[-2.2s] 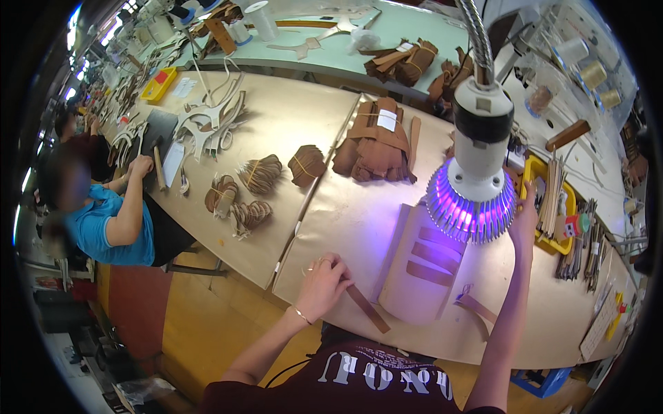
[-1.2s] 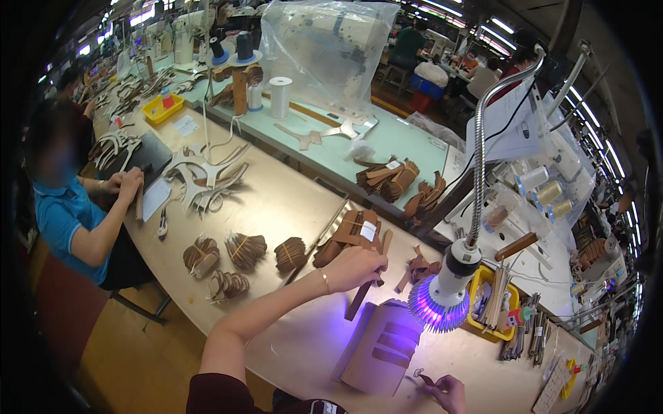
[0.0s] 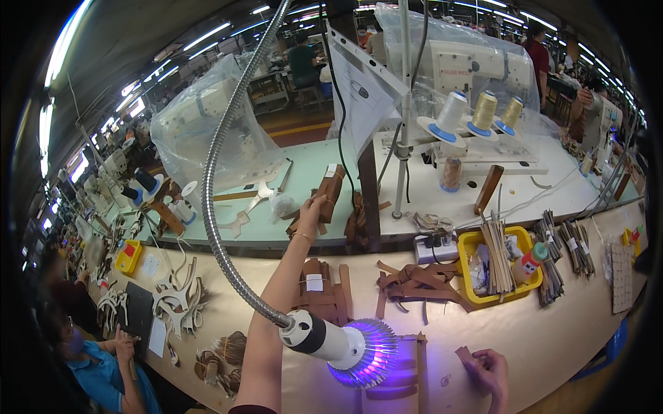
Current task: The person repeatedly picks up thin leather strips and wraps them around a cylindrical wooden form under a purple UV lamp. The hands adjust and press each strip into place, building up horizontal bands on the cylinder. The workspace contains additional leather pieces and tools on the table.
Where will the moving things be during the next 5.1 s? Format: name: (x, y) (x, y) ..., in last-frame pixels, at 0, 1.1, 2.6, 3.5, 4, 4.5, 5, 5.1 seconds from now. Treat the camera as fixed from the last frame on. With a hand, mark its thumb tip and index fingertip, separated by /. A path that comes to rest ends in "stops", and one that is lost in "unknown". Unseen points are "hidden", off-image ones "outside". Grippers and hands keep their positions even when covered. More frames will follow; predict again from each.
rolled brown leather bundle with label: (329, 193) (289, 362) (338, 202) (335, 210) stops
bundle of leather strips with white label: (295, 224) (295, 224) (295, 224) (271, 233) (332, 380) (327, 385) stops
pile of loose brown leather strips: (420, 285) (420, 285) (420, 285) (420, 285) (420, 285) (400, 275) stops
left hand: (322, 194)/(320, 195) (298, 390)/(270, 366) (348, 211)/(333, 204) (261, 227)/(271, 228) outside/(312, 393) unknown
right hand: (470, 364)/(475, 357) (471, 362)/(473, 355) (486, 366)/(495, 357) (467, 379)/(479, 370) (453, 357)/(459, 349) (425, 281)/(427, 266) (432, 272)/(433, 265) (433, 271)/(434, 265)

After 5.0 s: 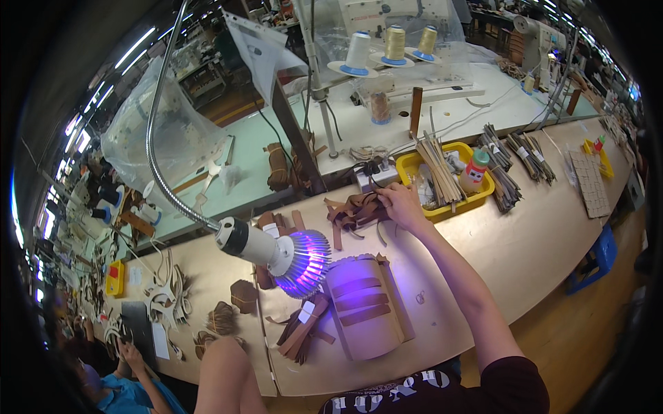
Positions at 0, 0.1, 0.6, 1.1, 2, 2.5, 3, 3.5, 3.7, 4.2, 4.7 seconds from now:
pile of loose brown leather strips: (355, 211) (357, 213) (373, 208) (380, 213) (367, 213) stops
brown leather strip: hidden hidden hidden (397, 195) (411, 235) (331, 291) (309, 243) (308, 243) (307, 245) (293, 227) (298, 228)
right hand: (379, 199)/(379, 192) (380, 198)/(380, 192) (385, 203)/(381, 195) (406, 184)/(398, 185) (434, 206)/(424, 203) (351, 229)/(348, 230) (302, 219)/(309, 219) (306, 234)/(308, 228) (305, 235)/(308, 228) (301, 227)/(289, 213) (292, 222)/(285, 206)

